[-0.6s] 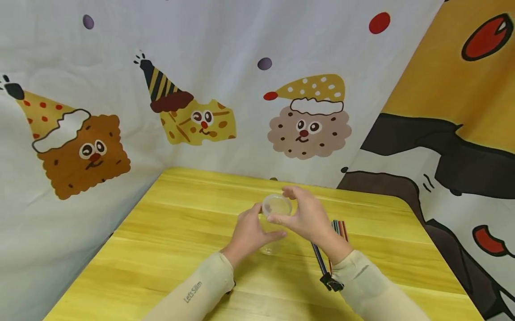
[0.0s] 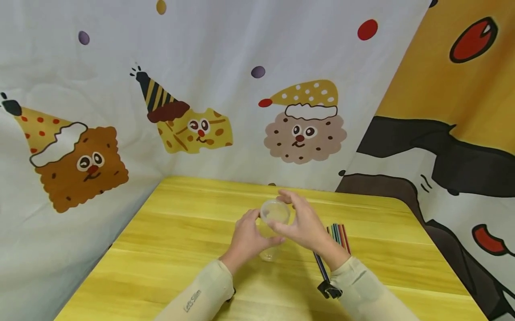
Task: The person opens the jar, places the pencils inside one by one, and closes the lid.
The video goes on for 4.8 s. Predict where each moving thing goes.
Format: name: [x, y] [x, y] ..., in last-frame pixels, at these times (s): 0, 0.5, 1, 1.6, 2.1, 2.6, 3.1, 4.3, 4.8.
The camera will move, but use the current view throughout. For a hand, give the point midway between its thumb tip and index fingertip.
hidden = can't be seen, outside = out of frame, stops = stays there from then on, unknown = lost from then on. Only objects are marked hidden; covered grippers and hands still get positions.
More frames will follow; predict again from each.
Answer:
clear round plastic lid: [274, 212] [275, 213] [275, 212] [275, 213] [275, 212] [275, 213] [275, 213] [275, 212] [301, 192]
right hand: [275, 207] [275, 207] [276, 207] [277, 207] [276, 207] [276, 207] [277, 210] [277, 209] [305, 192]

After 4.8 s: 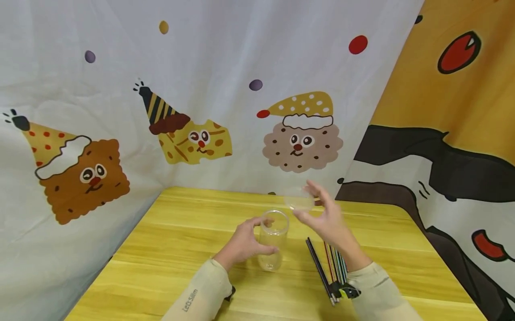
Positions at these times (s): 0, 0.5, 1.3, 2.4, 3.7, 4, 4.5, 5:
clear round plastic lid: [299, 199] [363, 225] [358, 234] stops
red pencil: [350, 260] [350, 260] [350, 260] [360, 264] [339, 231] [323, 200] [295, 207] [285, 214]
right hand: [303, 198] [366, 224] [362, 230] [356, 239] [342, 214] [338, 196] [313, 187] [297, 199]

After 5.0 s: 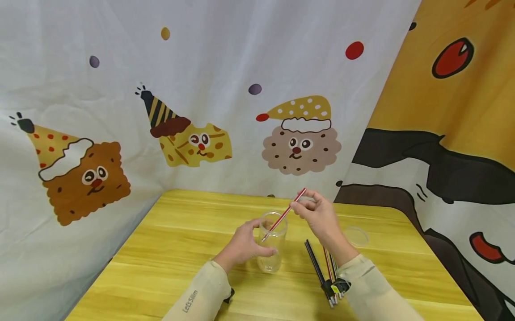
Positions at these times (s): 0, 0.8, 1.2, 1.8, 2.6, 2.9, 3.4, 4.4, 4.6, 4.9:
red pencil: [283, 216] [279, 227] [276, 237] [274, 239] stops
yellow pencil: [347, 264] [347, 264] [347, 264] [347, 264] [347, 264] [347, 264] [346, 264] [356, 260] [350, 236] [328, 205]
right hand: [296, 200] [285, 202] [282, 211] [281, 214] [290, 205] [328, 226] [346, 249] [351, 240] [350, 219] [342, 183]

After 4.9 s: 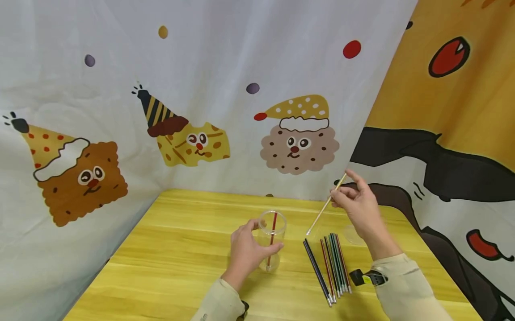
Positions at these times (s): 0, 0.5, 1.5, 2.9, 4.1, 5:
yellow pencil: [326, 204] [294, 199] [274, 238] stops
red pencil: [344, 263] hidden hidden hidden [350, 266] [336, 209]
right hand: [340, 181] [308, 174] [279, 210] [289, 208] [347, 243] [347, 183]

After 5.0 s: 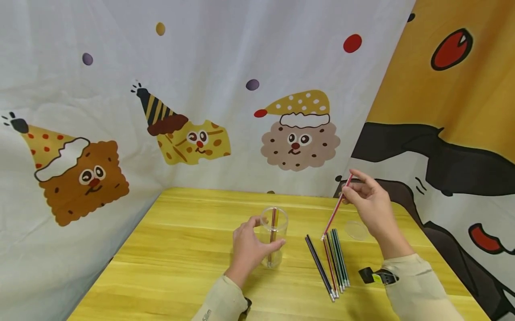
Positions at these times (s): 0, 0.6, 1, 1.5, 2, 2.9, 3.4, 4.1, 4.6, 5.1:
red pencil: [337, 206] [275, 212] [272, 232] stops
teal pencil: [342, 258] [342, 258] [342, 258] [342, 258] [342, 258] [342, 258] [344, 257] [356, 260] [356, 240] [300, 188]
right hand: [348, 179] [279, 187] [270, 207] [268, 214] [275, 210] [347, 237] [343, 239] [350, 242] [350, 213] [315, 163]

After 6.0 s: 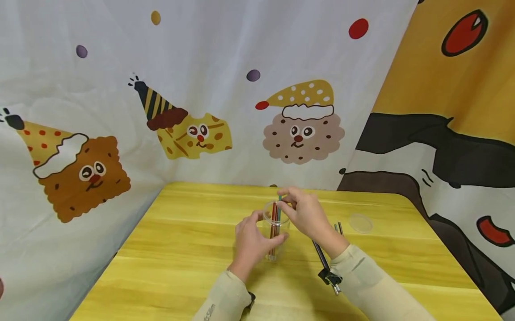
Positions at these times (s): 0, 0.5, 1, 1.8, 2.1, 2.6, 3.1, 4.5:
black pencil: [345, 251] [345, 251] [345, 251] [345, 251] [345, 251] [345, 251] [357, 253] [271, 219]
right hand: [278, 200] [278, 206] [279, 208] [282, 207] [305, 193] [346, 230] [352, 235] [275, 192]

